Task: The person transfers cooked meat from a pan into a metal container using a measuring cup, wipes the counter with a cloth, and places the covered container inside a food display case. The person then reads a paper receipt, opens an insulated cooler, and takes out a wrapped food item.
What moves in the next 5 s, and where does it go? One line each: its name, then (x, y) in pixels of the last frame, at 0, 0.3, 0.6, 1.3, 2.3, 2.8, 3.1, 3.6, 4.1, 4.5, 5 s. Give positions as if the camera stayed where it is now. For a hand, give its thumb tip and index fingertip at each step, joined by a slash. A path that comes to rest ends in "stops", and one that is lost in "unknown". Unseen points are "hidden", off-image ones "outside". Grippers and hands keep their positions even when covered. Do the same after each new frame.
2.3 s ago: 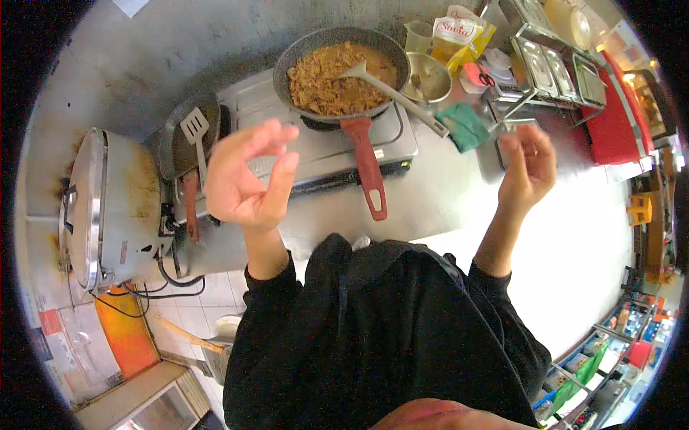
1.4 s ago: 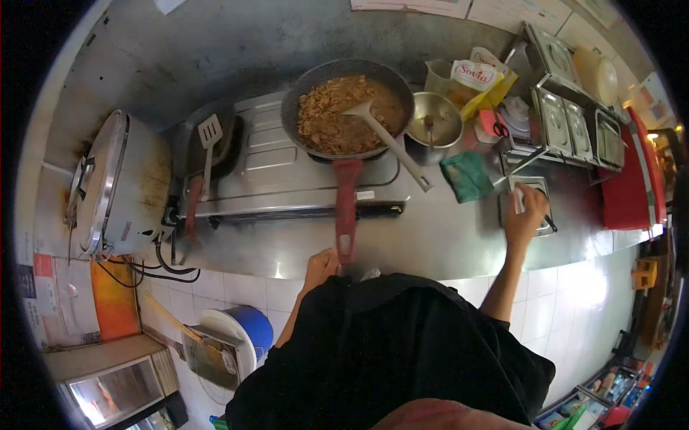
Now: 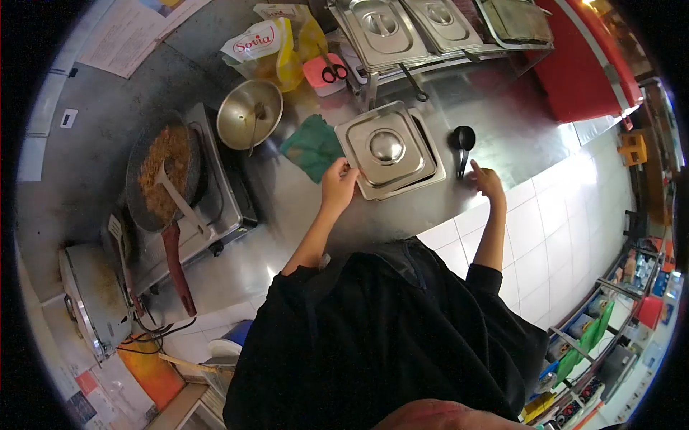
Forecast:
square steel lid: (382, 146) (303, 142) (302, 144) (208, 224) (223, 285) (237, 294) (254, 285) (249, 284) (369, 194) (403, 160) (396, 157)
square steel container: (407, 163) (407, 163) (396, 153) (335, 164) (302, 135) (297, 148) (303, 161) (313, 212) stops
left hand: (359, 168)/(356, 164) (282, 162)/(283, 161) (297, 168)/(291, 168) (236, 251)/(236, 248) (267, 276)/(262, 275) (277, 283)/(269, 283) (282, 287)/(278, 289) (269, 321)/(265, 320) (337, 266)/(323, 235) (278, 293)/(275, 267) (240, 281)/(247, 277)
right hand: (471, 162)/(470, 177) (472, 171)/(484, 163) (430, 163)/(436, 152) (371, 179)/(376, 163) (338, 164)/(340, 163) (335, 168)/(333, 171) (344, 185)/(342, 176) (351, 214)/(347, 205) (415, 179)/(415, 155) (443, 147)/(443, 152) (463, 152)/(482, 147)

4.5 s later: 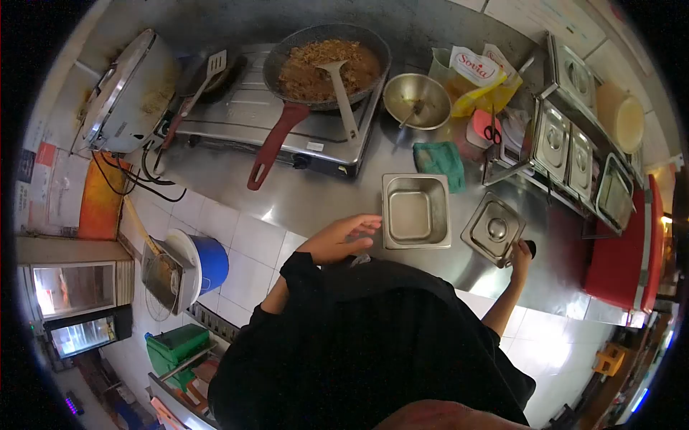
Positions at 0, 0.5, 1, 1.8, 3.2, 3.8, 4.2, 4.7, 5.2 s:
black measuring cup: (531, 248) (529, 255) (537, 259) (564, 251) (467, 198) (519, 193) (285, 24) (242, 61) (226, 96)
square steel container: (416, 211) (416, 211) (416, 211) (416, 211) (411, 209) (443, 184) (243, 83) (238, 94) (234, 85)
gray slotted spatula: (341, 97) (341, 97) (341, 97) (337, 88) (257, 85) (232, 76) (170, 25) (163, 40) (162, 41)
left hand: (371, 241)/(380, 220) (333, 205)/(333, 207) (305, 170)/(296, 166) (353, 117)/(333, 93) (223, 116)/(240, 113) (197, 90)/(223, 89) (139, 39)/(164, 32) (135, 54)/(152, 50) (132, 59)/(147, 55)
right hand: (514, 243)/(511, 246) (521, 258)/(534, 264) (525, 263)/(526, 270) (555, 263)/(549, 262) (435, 222)/(451, 232) (471, 217)/(476, 212) (244, 78)/(254, 69) (238, 82)/(243, 79) (223, 105)/(235, 96)

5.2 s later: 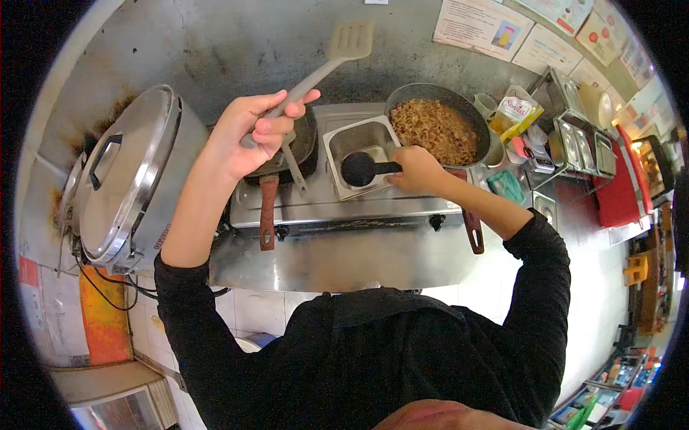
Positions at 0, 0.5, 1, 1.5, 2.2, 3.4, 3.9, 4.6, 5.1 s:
black measuring cup: (362, 169) (358, 221) (376, 181) (464, 112) (538, 120) (416, 129) (412, 128) (416, 130) (444, 116)
square steel container: (363, 155) (359, 169) (365, 156) stops
gray slotted spatula: (312, 80) (310, 89) (330, 98) (401, 122) (483, 137) (472, 147) stops
left hand: (282, 93)/(312, 94) (281, 115)/(313, 113) (308, 122)/(338, 120) (395, 153)/(400, 152) (501, 176)/(493, 146) (476, 221)/(463, 199) (357, 211)/(338, 203) (353, 190)/(331, 173) (351, 190)/(331, 172)
right hand: (391, 179)/(398, 168) (392, 201)/(387, 197) (405, 187)/(406, 173) (478, 118)/(479, 113) (551, 136)/(550, 132) (427, 129)/(426, 128) (423, 129)/(420, 128) (435, 125)/(431, 129) (454, 109)/(451, 111)

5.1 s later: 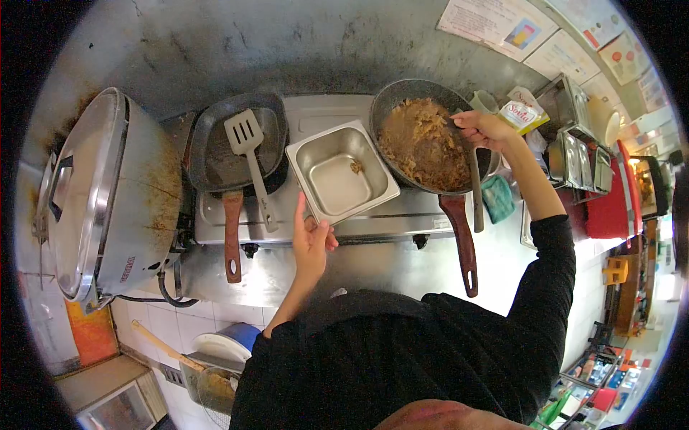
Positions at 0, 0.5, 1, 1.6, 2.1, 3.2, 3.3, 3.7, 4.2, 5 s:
black measuring cup: (444, 126) (434, 103) (341, 173) (428, 153) (428, 159) (446, 105) (450, 98) (453, 74) (429, 73) (424, 106)
cooked shredded meat: (428, 138) (425, 105) (419, 140) (419, 140) (419, 140) (439, 105) (443, 98) (442, 74) (412, 74) (342, 187)
left hand: (325, 221)/(302, 195) (325, 221)/(302, 195) (318, 220)/(302, 195) (323, 221)/(304, 196) (325, 224)/(305, 198) (323, 223)/(302, 197) (323, 223)/(303, 197) (323, 224)/(302, 197) (322, 223)/(302, 197) (403, 259)/(402, 251)
right hand: (457, 119)/(452, 120) (461, 103)/(452, 102) (378, 182)/(363, 175) (442, 166)/(443, 164) (440, 153)/(441, 159) (482, 106)/(477, 106) (484, 99)/(477, 98) (490, 73)/(477, 72) (469, 66)/(451, 66) (445, 117)/(445, 112)

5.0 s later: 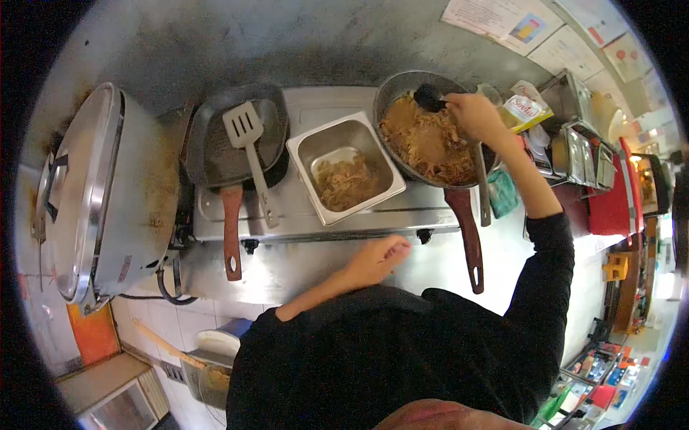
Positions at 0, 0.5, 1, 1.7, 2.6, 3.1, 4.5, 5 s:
black measuring cup: (430, 98) (431, 117) (432, 142) (445, 114) (406, 113) (424, 133) (440, 124) (397, 130)
left hand: (408, 255)/(407, 247) (470, 233)/(477, 234) (472, 226)/(479, 234) (469, 228)/(480, 244) stops
right hand: (451, 109)/(451, 104) (449, 130)/(448, 126) (446, 140)/(443, 145) (478, 111)/(471, 113) (443, 130)/(433, 120) (449, 147)/(444, 141) (467, 117)/(469, 124) (430, 124)/(422, 127)

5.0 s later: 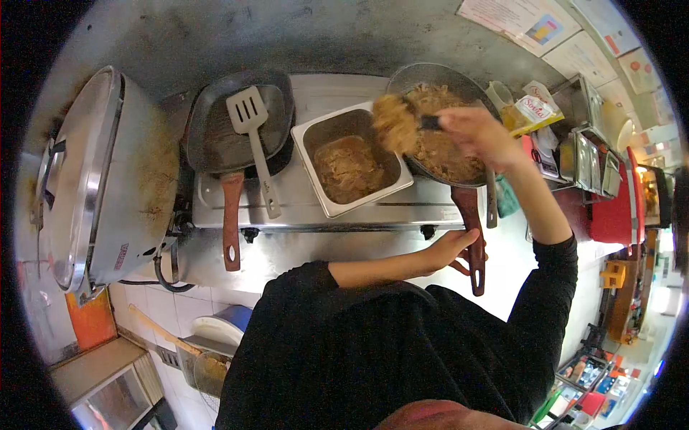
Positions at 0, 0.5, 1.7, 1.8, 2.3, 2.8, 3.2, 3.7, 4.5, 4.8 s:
black measuring cup: (409, 123) (380, 113) (440, 145) (437, 143) (456, 107) (347, 148) (453, 83) (409, 114) (442, 149) (431, 142)
right hand: (444, 119)/(436, 122) (423, 124)/(415, 115) (454, 139)/(449, 144) (453, 137)/(450, 141) (485, 104)/(489, 110) (385, 165)/(371, 151) (464, 101)/(465, 96) (434, 130)/(426, 122) (466, 153)/(458, 154) (455, 139)/(465, 142)

